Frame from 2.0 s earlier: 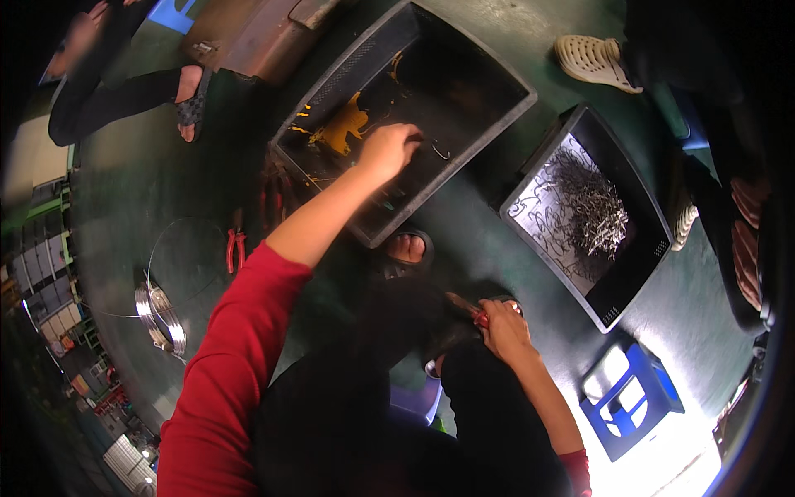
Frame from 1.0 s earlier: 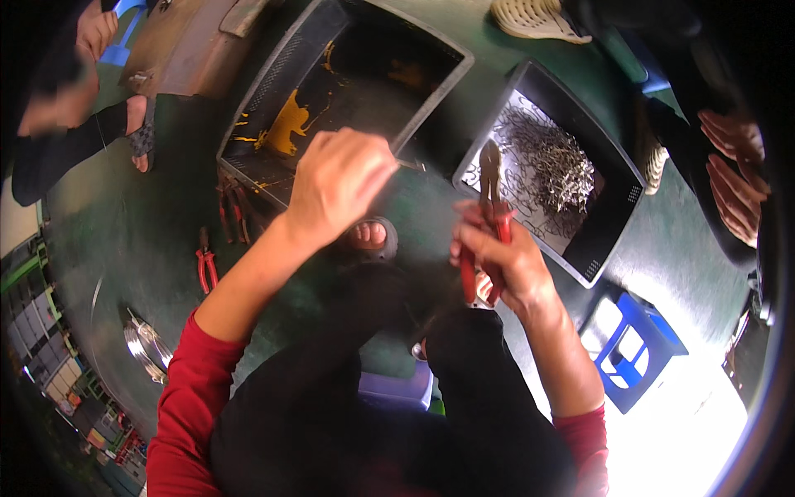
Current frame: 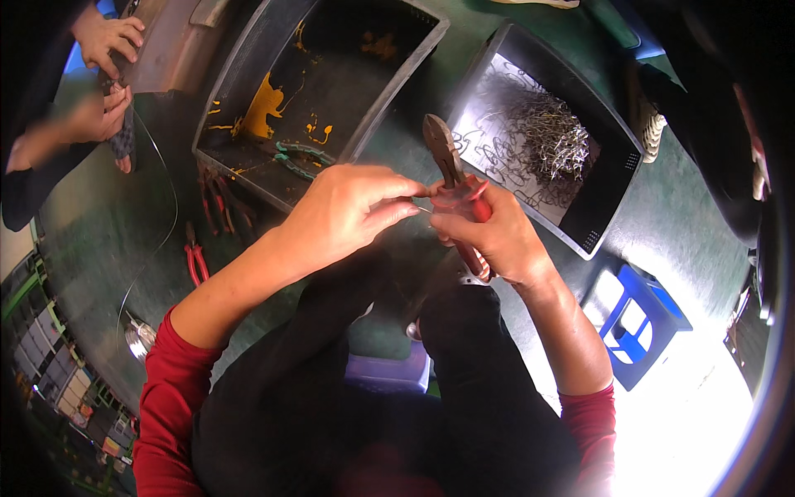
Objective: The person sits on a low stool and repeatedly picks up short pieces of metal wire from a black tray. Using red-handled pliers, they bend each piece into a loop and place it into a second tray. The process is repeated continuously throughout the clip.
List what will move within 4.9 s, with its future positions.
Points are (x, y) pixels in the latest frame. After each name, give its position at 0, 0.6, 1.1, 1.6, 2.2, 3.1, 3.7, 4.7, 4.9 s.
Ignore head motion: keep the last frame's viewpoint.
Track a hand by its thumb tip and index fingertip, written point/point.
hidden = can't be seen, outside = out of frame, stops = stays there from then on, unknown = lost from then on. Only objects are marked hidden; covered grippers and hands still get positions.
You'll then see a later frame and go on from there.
red-handled pliers: (460, 190) (458, 225) (451, 227) (458, 228) (467, 225) (473, 249) (474, 252) (483, 251) (483, 247)
small metal wire hook: (422, 209) (392, 152) (399, 160) (405, 167) (402, 176) (414, 191) (422, 201) (438, 207) (439, 203)
left hand: (409, 211)/(414, 193) (374, 165)/(378, 155) (378, 170)/(390, 160) (387, 181)/(367, 206) (391, 185)/(373, 228) (398, 196)/(412, 196) (402, 204)/(420, 203) (420, 216)/(431, 209) (418, 221)/(419, 223)
right hand: (436, 220)/(434, 199) (444, 248)/(441, 221) (439, 252)/(439, 233) (445, 248)/(445, 233) (466, 241)/(465, 217) (463, 270)/(463, 244) (458, 274)/(457, 258) (463, 272)/(469, 251) (464, 268)/(471, 246)

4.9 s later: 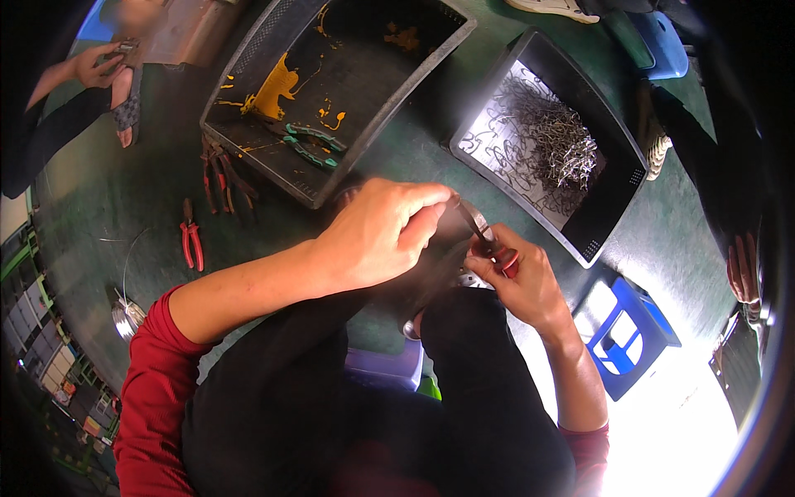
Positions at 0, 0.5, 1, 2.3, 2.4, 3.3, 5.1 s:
red-handled pliers: (491, 246) (493, 235) (473, 258) (499, 246) (501, 247) (507, 238) (496, 263)
small metal wire hook: (452, 198) (441, 160) (455, 163) (457, 183) (459, 184) (451, 188) (446, 198)
left hand: (432, 213)/(433, 216) (439, 170)/(449, 170) (442, 158)/(461, 152) (441, 195)/(410, 204) (440, 196)/(409, 205) (440, 201)/(427, 220) (435, 202)/(449, 218)
right hand: (471, 264)/(478, 244) (481, 253)/(482, 235) (480, 261)/(429, 263) (485, 262)/(485, 245) (485, 261)/(486, 245) (516, 255)/(515, 217) (481, 280)/(481, 262)

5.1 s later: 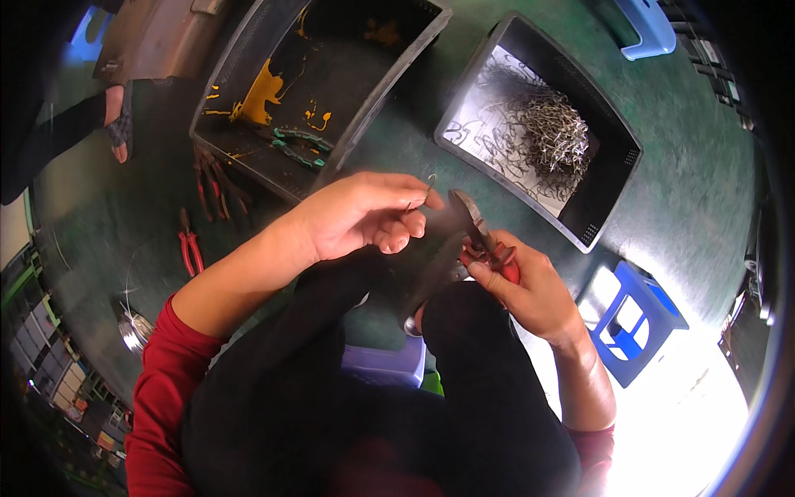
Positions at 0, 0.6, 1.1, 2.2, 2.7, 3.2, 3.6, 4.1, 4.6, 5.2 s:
red-handled pliers: (487, 247) (489, 236) (488, 246) (489, 250) (497, 247) (499, 238) (503, 235) (506, 238) (493, 236) (491, 236)
small metal wire hook: (430, 184) (436, 181) (436, 180) (443, 193) (452, 194) (455, 188) (461, 184) (442, 153) (438, 157) (429, 164)
left hand: (419, 189)/(435, 204) (419, 192)/(423, 183) (431, 203)/(439, 176) (429, 190)/(443, 201) (438, 200)/(451, 199) (441, 199)/(449, 207) (445, 200)/(455, 200) (436, 167)/(448, 169) (434, 171)/(450, 176) (431, 167)/(439, 165)
right hand: (473, 265)/(472, 247) (478, 252)/(489, 232) (469, 262)/(467, 252) (474, 265)/(474, 251) (477, 258)/(482, 255) (479, 248)/(489, 242) (483, 245)/(490, 239) (489, 249)/(487, 242) (479, 252)/(479, 238) (479, 246)/(479, 242)

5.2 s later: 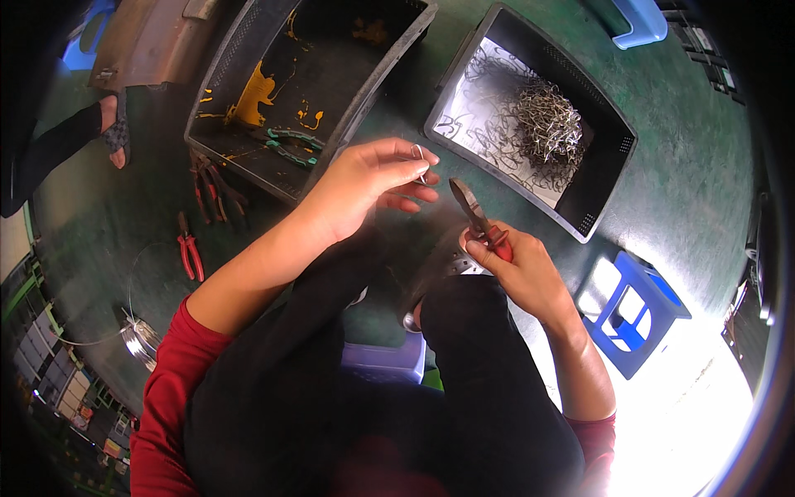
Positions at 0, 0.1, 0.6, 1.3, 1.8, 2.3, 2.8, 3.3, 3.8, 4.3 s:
red-handled pliers: (486, 231) (486, 231) (472, 252) (445, 298) (447, 292) (442, 288) (459, 245) (454, 225) (480, 223) (482, 230)
small metal wire hook: hidden hidden hidden (302, 66) (302, 66) (319, 63) (340, 43) (484, 78) (421, 152) (436, 163)
left hand: (421, 164)/(430, 162) (424, 164)/(432, 162) (394, 145)/(399, 138) (335, 157)/(349, 158) (309, 107)/(318, 106) (320, 71)/(313, 68) (342, 65)/(347, 59) (399, 127)/(404, 122) (390, 129)/(405, 133) (414, 171)/(441, 173)
right hand: (473, 242)/(474, 238) (474, 243)/(475, 238) (462, 269)/(469, 257) (462, 310)/(459, 279) (463, 305)/(463, 283) (458, 300)/(454, 269) (455, 264)/(456, 233) (441, 240)/(415, 233) (463, 240)/(466, 226) (467, 249)/(461, 231)

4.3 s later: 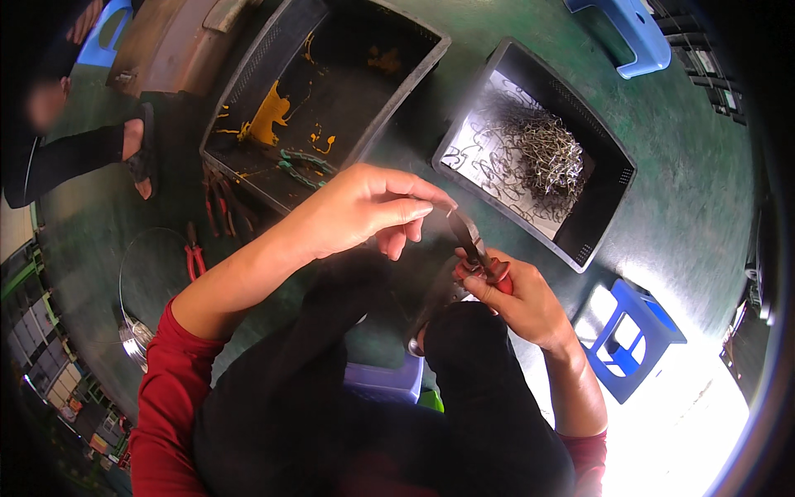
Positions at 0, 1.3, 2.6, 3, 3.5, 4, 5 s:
red-handled pliers: (482, 261) (486, 277) (491, 261) (493, 262) (469, 273) (478, 267) (492, 263)
small metal wire hook: (443, 207) (445, 242) (449, 226) (431, 179) (453, 198) (453, 205) (451, 220)
left hand: (422, 205)/(446, 207) (422, 235)/(435, 242) (435, 234)/(443, 238) (435, 187)/(447, 187) (435, 191)/(448, 181) (430, 203)/(451, 185) (440, 224)/(454, 226)
right hand: (467, 279)/(463, 261) (469, 291)/(474, 289) (473, 272)/(484, 257) (477, 277)/(468, 268) (470, 274)/(429, 291) (464, 283)/(454, 283) (476, 277)/(483, 266)

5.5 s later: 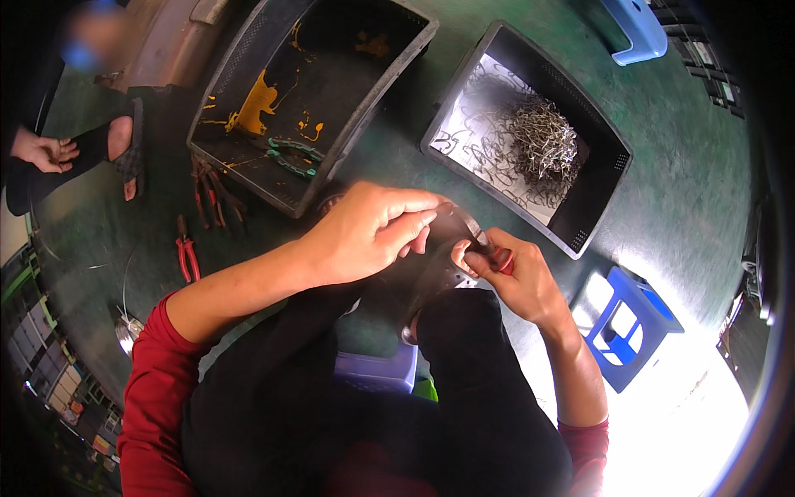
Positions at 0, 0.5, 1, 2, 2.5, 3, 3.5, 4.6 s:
red-handled pliers: (488, 248) (488, 248) (490, 238) (488, 230) (488, 232) (479, 243) (477, 248) (498, 216)
small metal wire hook: (443, 205) (446, 206) (438, 181) (433, 163) (436, 168) (432, 185) (429, 187) hidden
left hand: (428, 213)/(450, 210) (431, 215)/(449, 213) (428, 201)/(444, 183) (427, 176)/(444, 176) (430, 181)/(445, 175) (436, 170)/(461, 173) (432, 176)/(459, 178) (373, 134)/(397, 142)
right hand: (468, 260)/(483, 253) (471, 257)/(482, 247) (476, 253)/(478, 246) (499, 252)/(506, 204) (499, 255)/(503, 212) (470, 252)/(486, 241) (460, 259)/(475, 260) (493, 211)/(470, 217)

